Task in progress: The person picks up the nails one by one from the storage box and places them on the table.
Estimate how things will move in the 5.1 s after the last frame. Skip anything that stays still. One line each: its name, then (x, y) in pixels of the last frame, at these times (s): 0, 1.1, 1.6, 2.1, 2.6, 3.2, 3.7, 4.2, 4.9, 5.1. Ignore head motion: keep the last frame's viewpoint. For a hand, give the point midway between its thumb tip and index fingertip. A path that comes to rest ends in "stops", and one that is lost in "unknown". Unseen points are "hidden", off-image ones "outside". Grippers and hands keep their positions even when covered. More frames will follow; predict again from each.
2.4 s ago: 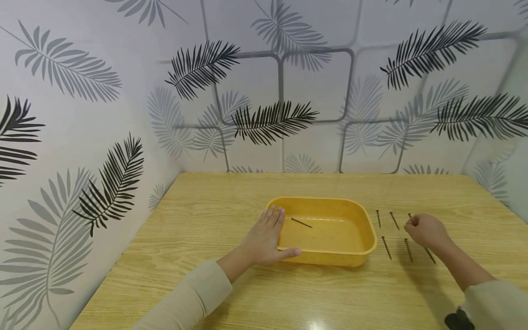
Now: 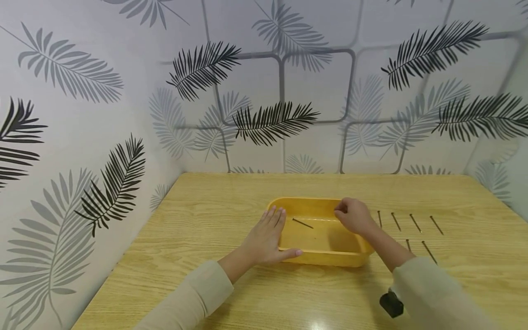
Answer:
long dark metal nail: (303, 223) (303, 223) (303, 223) (301, 223) (300, 225) (305, 219) (309, 215) (316, 208) (333, 201) (338, 199)
right hand: (331, 209) (306, 215) (305, 217) (305, 220) (304, 221) (309, 216) (313, 213) (320, 208) (334, 202) (340, 202)

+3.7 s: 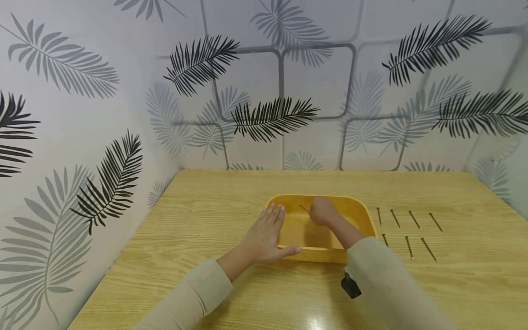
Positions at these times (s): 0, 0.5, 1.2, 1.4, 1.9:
long dark metal nail: (308, 212) (315, 205) (332, 198) (337, 197) (349, 197)
right hand: (312, 210) (319, 205) (333, 200) (339, 199) (350, 198)

